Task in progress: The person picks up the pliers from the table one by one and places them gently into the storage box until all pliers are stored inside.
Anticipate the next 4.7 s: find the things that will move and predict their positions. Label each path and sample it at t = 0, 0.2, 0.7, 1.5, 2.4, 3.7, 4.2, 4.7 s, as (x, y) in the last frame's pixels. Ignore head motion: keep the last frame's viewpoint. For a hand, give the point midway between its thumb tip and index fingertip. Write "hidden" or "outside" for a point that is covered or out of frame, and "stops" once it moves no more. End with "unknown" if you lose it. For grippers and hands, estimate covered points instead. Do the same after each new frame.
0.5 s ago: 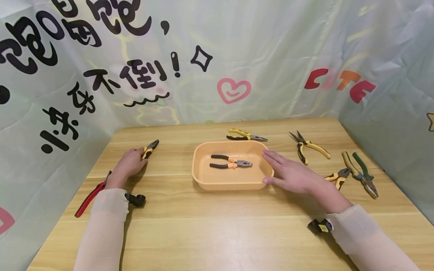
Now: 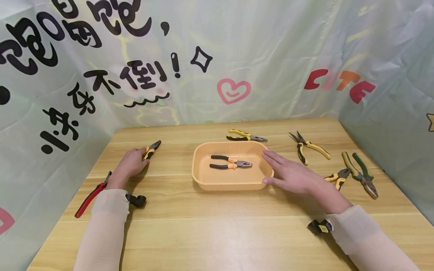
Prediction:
yellow and black combination pliers: (149, 152) (150, 152) (152, 150) (155, 147) (162, 143) (174, 143) (179, 144) (186, 147)
left hand: (149, 153) (150, 153) (152, 152) (155, 148) (162, 145) (174, 144) (179, 146) (185, 149)

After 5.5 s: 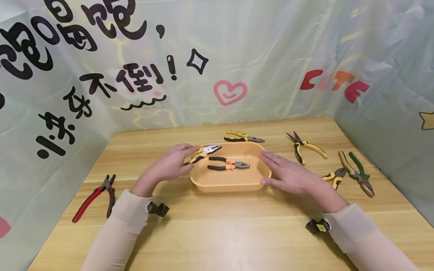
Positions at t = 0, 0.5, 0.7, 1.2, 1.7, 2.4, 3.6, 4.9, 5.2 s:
yellow and black combination pliers: (201, 154) (214, 156) (219, 156) (224, 161) (229, 168) (231, 175) stops
left hand: (201, 156) (214, 157) (218, 157) (225, 162) (230, 168) (233, 175) (233, 177) (230, 176) (230, 174)

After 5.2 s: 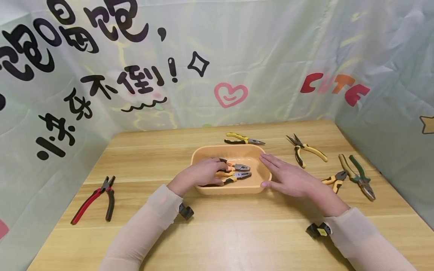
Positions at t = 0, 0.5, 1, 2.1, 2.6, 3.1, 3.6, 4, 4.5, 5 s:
left hand: (230, 176) (230, 174) (227, 168) (201, 158) (185, 157) (165, 155) (151, 157) (142, 160) (129, 169) (121, 180)

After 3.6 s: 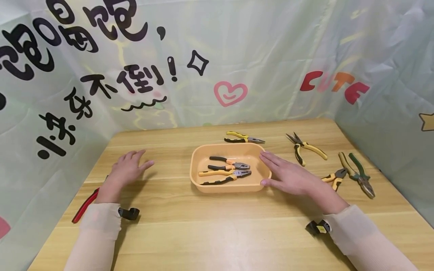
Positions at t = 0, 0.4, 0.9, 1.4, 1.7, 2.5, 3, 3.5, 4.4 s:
red and black pliers: (90, 200) (90, 200) (90, 200) (90, 200) (110, 198) (109, 197) (109, 192) (107, 190) (112, 188)
left hand: (151, 155) (142, 159) (129, 168) (122, 178) (119, 181) stops

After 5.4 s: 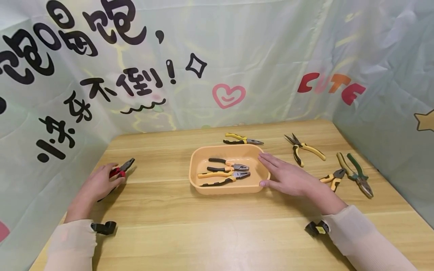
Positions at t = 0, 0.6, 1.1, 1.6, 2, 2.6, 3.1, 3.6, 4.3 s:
red and black pliers: (116, 175) (119, 172) (121, 170) (124, 169) (127, 169) (132, 169) (138, 168) (144, 167) (150, 164)
left hand: (123, 173) (125, 170) (127, 169) (130, 168) (133, 168) (138, 168) (144, 167) (149, 166) (156, 164)

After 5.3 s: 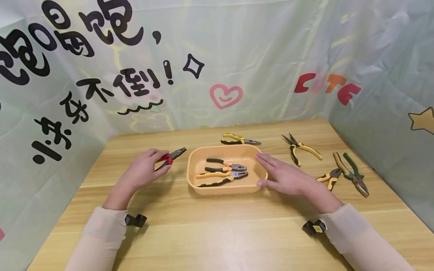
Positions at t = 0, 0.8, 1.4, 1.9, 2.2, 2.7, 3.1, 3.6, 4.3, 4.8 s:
red and black pliers: (164, 160) (180, 160) (192, 159) (203, 161) (210, 162) (221, 164) (228, 167) (233, 170) (234, 175) (233, 177)
left hand: (172, 161) (188, 159) (199, 159) (211, 161) (218, 162) (229, 166) (237, 169) (242, 171) (243, 176) (242, 178)

